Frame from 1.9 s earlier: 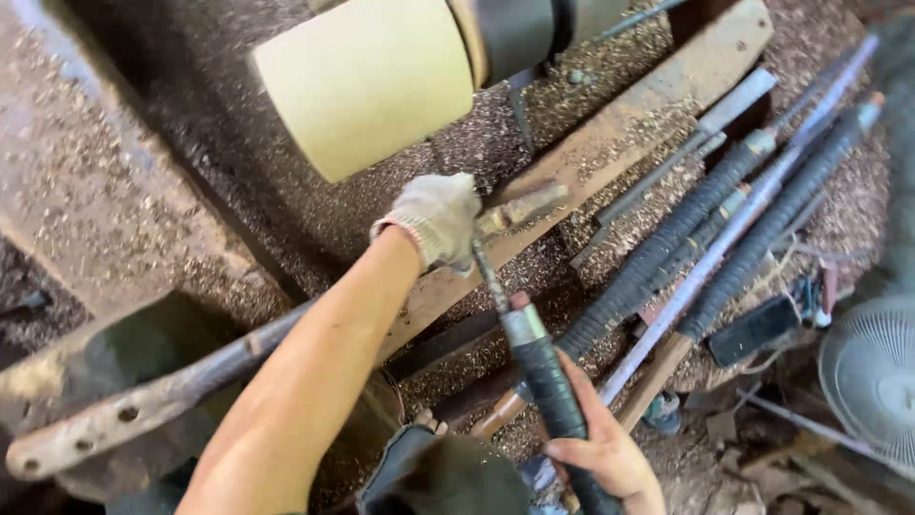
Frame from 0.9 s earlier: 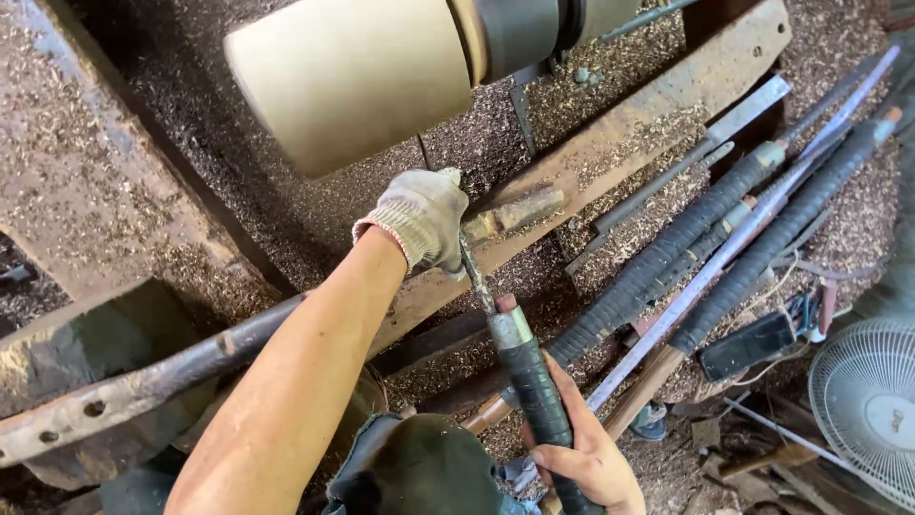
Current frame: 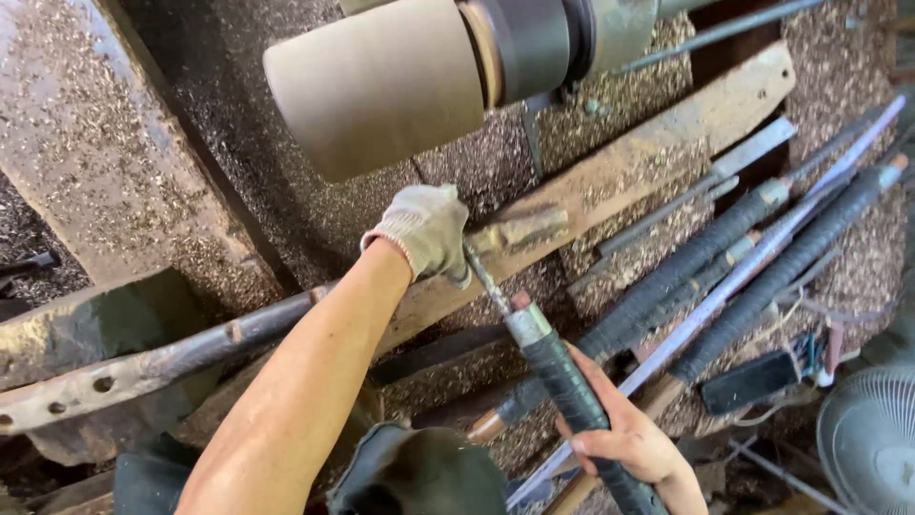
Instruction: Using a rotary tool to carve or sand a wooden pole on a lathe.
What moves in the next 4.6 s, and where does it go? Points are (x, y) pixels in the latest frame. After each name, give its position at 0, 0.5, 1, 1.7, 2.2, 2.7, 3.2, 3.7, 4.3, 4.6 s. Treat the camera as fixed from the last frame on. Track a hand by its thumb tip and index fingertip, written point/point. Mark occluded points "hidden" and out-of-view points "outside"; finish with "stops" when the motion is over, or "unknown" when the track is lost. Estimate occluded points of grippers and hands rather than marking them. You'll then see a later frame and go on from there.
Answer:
turning chisel with black wrapped handle: (558, 375) (482, 406) (489, 413) (518, 399) (482, 415) (504, 407) (532, 392) (546, 375) (522, 397) (491, 414)
left hand: (457, 286)/(434, 244) (425, 286)/(419, 246) (429, 287)/(424, 245) (430, 300)/(415, 253) (423, 299)/(418, 250) (431, 297)/(421, 251) (440, 303)/(424, 251) (442, 301)/(420, 256) (441, 307)/(425, 251) (426, 308)/(422, 253)
right hand: (574, 448)/(562, 343) (473, 485)/(498, 380) (483, 486)/(505, 383) (522, 476)/(525, 367) (478, 495)/(499, 389) (506, 484)/(517, 377) (547, 466)/(539, 361) (575, 450)/(554, 348) (533, 475)/(532, 370) (488, 490)/(507, 387)

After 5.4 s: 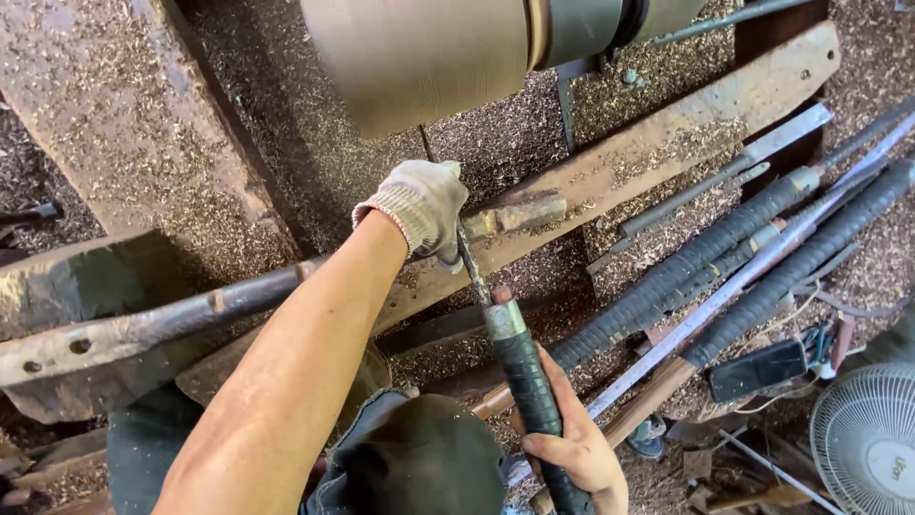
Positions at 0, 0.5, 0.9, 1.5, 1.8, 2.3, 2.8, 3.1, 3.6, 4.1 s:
turning chisel with black wrapped handle: (523, 372) (550, 362) (561, 352) (479, 392) (474, 391) (496, 383) (515, 372) (522, 365) (513, 348) (742, 475)
left hand: (449, 260)/(434, 213) (458, 273)/(435, 217) (453, 273)/(422, 231) (417, 274)/(409, 228) (417, 274)/(405, 221) (423, 273)/(411, 222) (431, 274)/(410, 222) (432, 274)/(405, 223) (426, 270)/(405, 224) (347, 294)/(322, 255)
right hand: (528, 447)/(537, 348) (564, 433)/(555, 332) (578, 428)/(560, 327) (461, 464)/(494, 364) (459, 464)/(489, 368) (496, 457)/(509, 353) (524, 445)/(523, 341) (532, 436)/(526, 334) (527, 424)/(520, 325) outside/(764, 440)

